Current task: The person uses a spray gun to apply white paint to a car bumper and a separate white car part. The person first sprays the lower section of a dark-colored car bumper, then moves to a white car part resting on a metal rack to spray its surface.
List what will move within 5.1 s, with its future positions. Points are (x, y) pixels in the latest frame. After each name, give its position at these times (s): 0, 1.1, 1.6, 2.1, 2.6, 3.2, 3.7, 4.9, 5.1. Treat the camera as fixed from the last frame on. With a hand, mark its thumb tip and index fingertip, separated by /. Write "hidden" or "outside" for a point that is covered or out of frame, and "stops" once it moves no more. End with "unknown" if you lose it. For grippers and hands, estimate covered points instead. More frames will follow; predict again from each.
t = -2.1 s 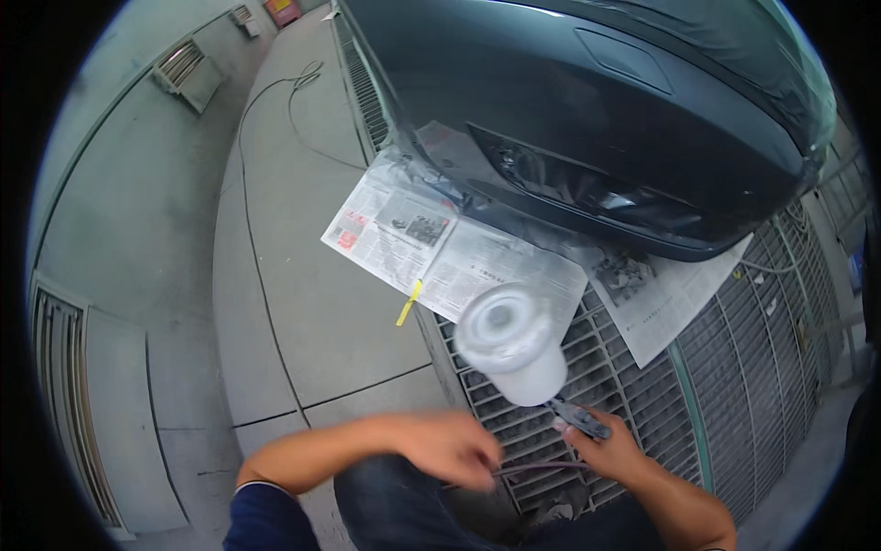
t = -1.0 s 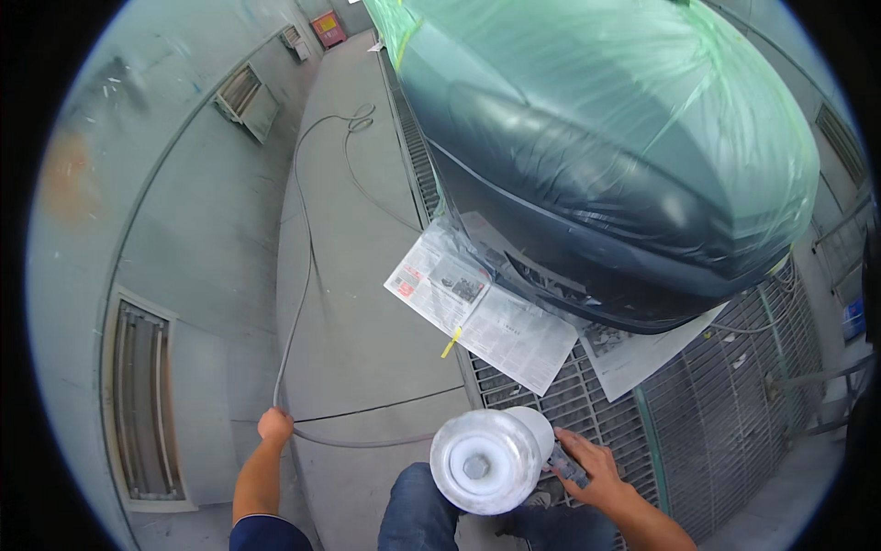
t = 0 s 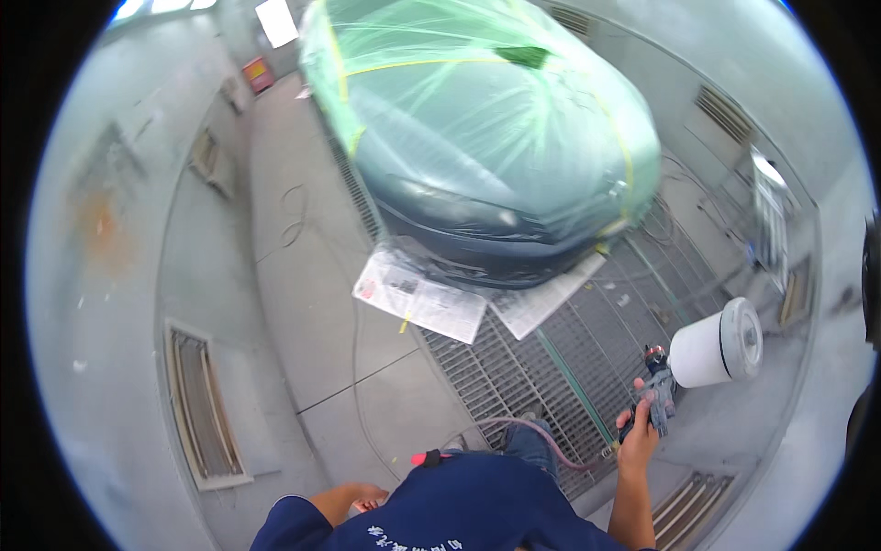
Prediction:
spray gun with white cup: (674, 372) (818, 255) (780, 167) (762, 115) (723, 66) (682, 42) (699, 99) (726, 118) (727, 123)
pink air hose: (502, 420) (653, 320) (664, 266) (675, 217) (686, 194) (698, 98) (689, 88) (724, 125) (720, 121)
left hand: (387, 505)/(376, 497) (584, 376)/(563, 369) (645, 302)/(622, 300) (671, 257)/(650, 260) (697, 246)/(681, 257) (705, 207)/(703, 222) (707, 175)/(705, 184) (718, 137)/(713, 140) (719, 128)/(716, 134)
right hand: (648, 398)/(645, 386) (806, 267)/(802, 262) (775, 173)/(769, 172) (760, 122)/(755, 121) (728, 75)/(720, 74) (695, 52)/(682, 56) (702, 93)/(701, 100) (721, 116)/(721, 118) (721, 119)/(721, 122)

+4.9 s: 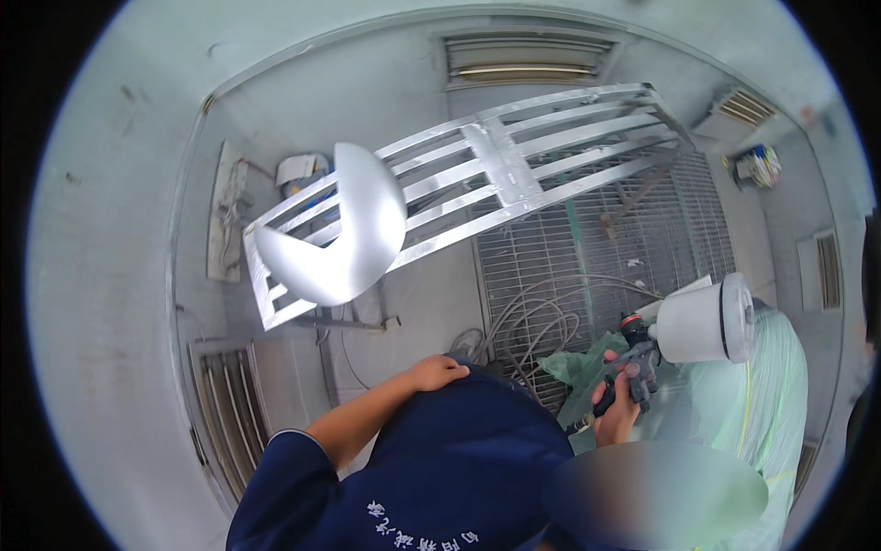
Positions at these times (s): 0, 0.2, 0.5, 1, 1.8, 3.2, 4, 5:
spray gun with white cup: (658, 339) (639, 332) (611, 337) (600, 351) (541, 365) (558, 391) (550, 394) (541, 402)
pink air hose: (530, 372) (524, 392) (512, 414) (464, 413) (437, 446) (462, 431) (461, 438) (466, 443)
left hand: (465, 369)/(457, 375) (403, 400)/(398, 394) (390, 492)/(399, 501) (338, 445)/(336, 447) (373, 417)/(366, 407) (402, 426)/(387, 413) (401, 431)/(391, 421) (374, 450)/(372, 454)
right hand: (623, 369)/(622, 363) (611, 367)/(611, 357) (590, 371)/(586, 364) (567, 379)/(569, 373) (517, 391)/(526, 388) (539, 412)/(541, 414) (526, 419)/(531, 420) (520, 424)/(519, 425)

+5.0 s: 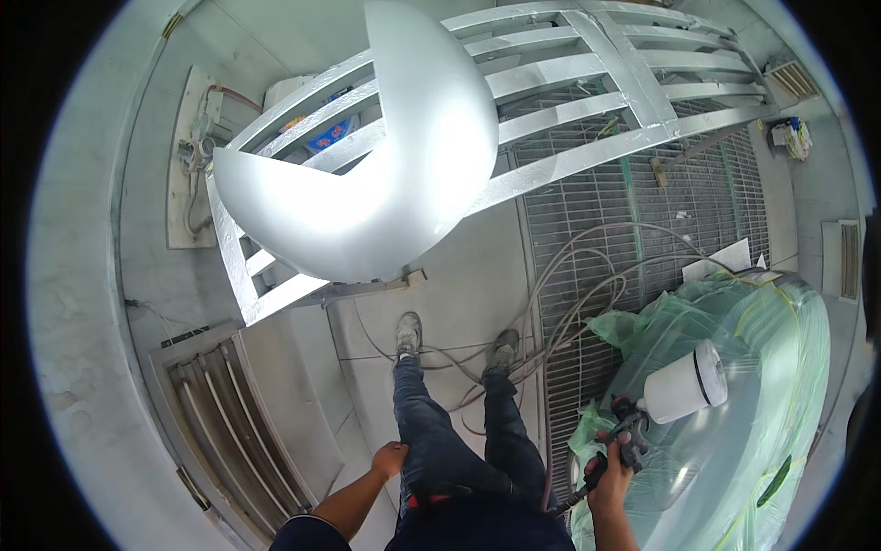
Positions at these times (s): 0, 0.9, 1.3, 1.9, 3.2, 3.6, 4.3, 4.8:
spray gun with white cup: (644, 408) (653, 405) (650, 400) (671, 388) (740, 372) (742, 370) (742, 365) (738, 363)
pink air hose: (546, 461) (570, 451) (569, 455) (567, 452) (571, 357) (583, 349) stops
silver-white curved mirror cover: (399, 186) (399, 186) (399, 186) (399, 186) (421, 187) (414, 189) (416, 187) (404, 181)
left hand: (408, 447)/(405, 449) (392, 470)/(390, 473) (391, 473)/(390, 474) (378, 449)/(372, 450) (384, 115)/(393, 158) (366, 107)/(394, 138) (344, 92)/(388, 121) (328, 73)/(377, 104)
right hand: (620, 438)/(614, 435) (634, 432)/(625, 429) (631, 430)/(624, 427) (644, 424)/(645, 411) (704, 390)/(706, 380) (708, 389)/(709, 380) (707, 384)/(711, 375) (705, 382)/(707, 374)

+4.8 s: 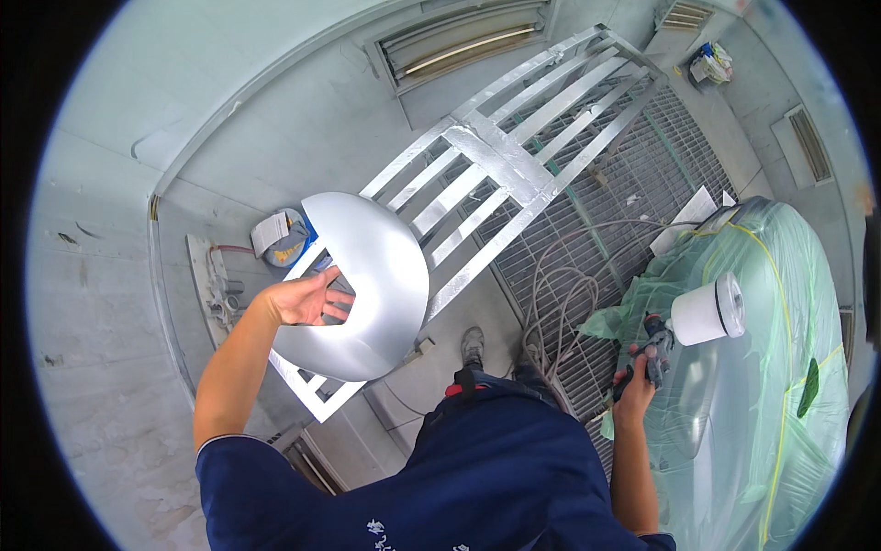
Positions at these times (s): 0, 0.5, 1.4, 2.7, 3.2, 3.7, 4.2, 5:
spray gun with white cup: (670, 329) (672, 332) (684, 341) (687, 342) (682, 315) (652, 320) (630, 402) (615, 402)
pink air hose: (544, 361) (549, 357) (572, 357) (574, 359) (566, 370) (533, 389) (497, 419) (494, 436)
silver-white curved mirror cover: (388, 303) (400, 274) (476, 229) (494, 215) (483, 219) stops
left hand: (323, 271)/(354, 265) (336, 241)/(361, 236) (444, 175)/(450, 185) (477, 156)/(468, 171) (441, 353)/(445, 364) (444, 476)/(471, 491) (400, 478)/(420, 500) (399, 481)/(410, 511)
right hand: (643, 354)/(647, 347) (646, 355)/(651, 348) (660, 363)/(663, 358) (663, 363)/(665, 357) (656, 341)/(658, 334) (627, 349)/(629, 342) (597, 421)/(596, 415) (585, 426)/(589, 420)

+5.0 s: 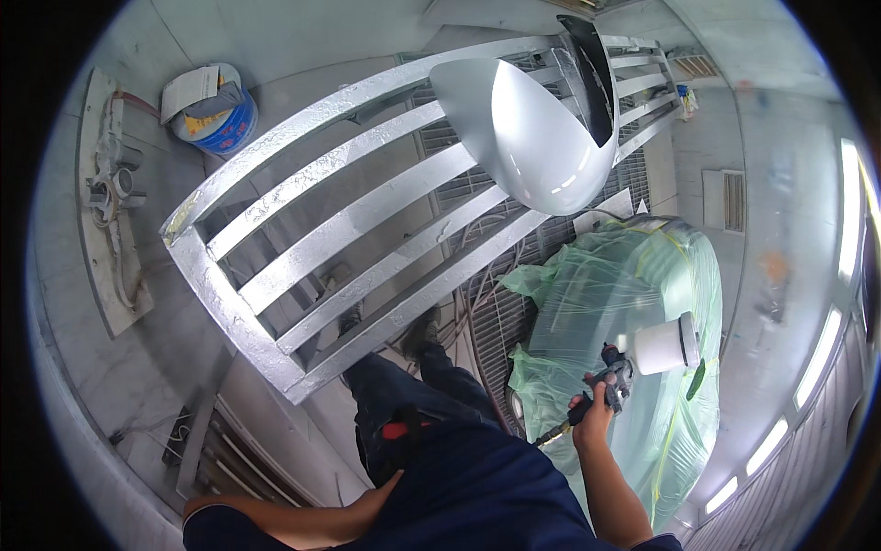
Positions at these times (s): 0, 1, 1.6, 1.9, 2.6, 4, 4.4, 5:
spray gun with white cup: (630, 361) (624, 365) (605, 355) (598, 346) (590, 353) (601, 339) (597, 337) (586, 341)
pink air hose: (489, 393) (490, 394) (497, 398) (511, 407) (541, 425) (493, 427) (496, 422) (501, 428)
left hand: (404, 466)/(407, 497) (404, 468)/(399, 497) (398, 468)/(400, 489) (415, 475)/(422, 490) (441, 504)/(434, 512) (589, 432)/(593, 428) (586, 431)/(592, 425) (582, 434)/(585, 428)
right hand: (603, 382)/(597, 376) (598, 387)/(596, 380) (578, 385)/(574, 375) (572, 381)/(572, 370) (572, 388)/(559, 378) (545, 387)/(557, 374) (543, 384)/(555, 371) (539, 384)/(551, 370)

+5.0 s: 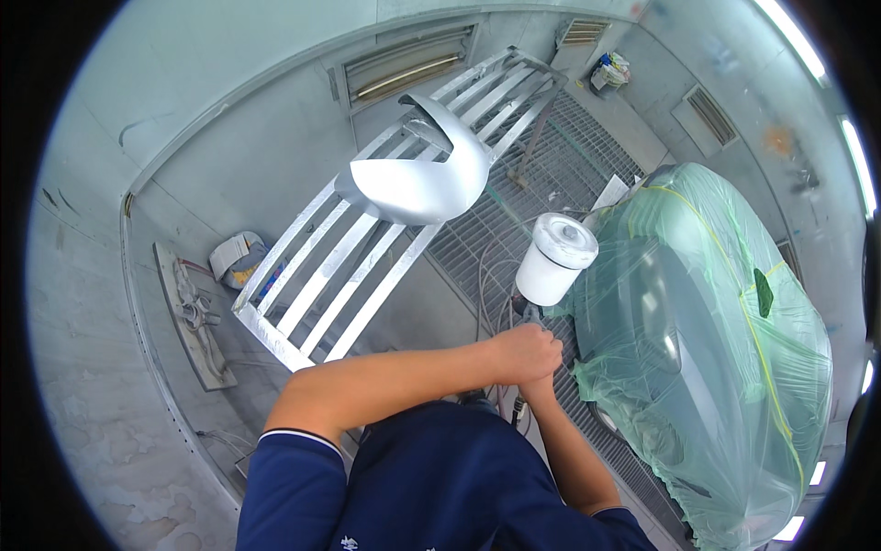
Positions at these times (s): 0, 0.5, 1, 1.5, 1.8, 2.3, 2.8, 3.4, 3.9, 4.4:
spray gun with white cup: (537, 298) (532, 303) (386, 241) (258, 211) (282, 192) (417, 245) (525, 285) (274, 179) (385, 213) (562, 260)
pink air hose: (498, 399) (487, 403) (421, 383) (407, 399) (393, 392) (435, 415) (462, 427) (388, 379) (423, 402) (459, 416)
left hand: (542, 365)/(542, 359) (529, 370)/(531, 363) (416, 395)/(414, 376) (430, 416)/(430, 431) (405, 408)/(405, 434) (423, 432)/(410, 438) (438, 435)/(425, 435) (401, 396)/(407, 421) (416, 426)/(405, 435) (437, 430)/(422, 432)
right hand: (515, 350)/(520, 335) (507, 352)/(511, 337) (385, 295)/(386, 282) (269, 260)/(277, 247) (291, 234)/(302, 223) (410, 287)/(416, 277) (497, 320)/(507, 309) (285, 220)/(300, 214) (375, 257)/(379, 246) (530, 296)/(526, 303)

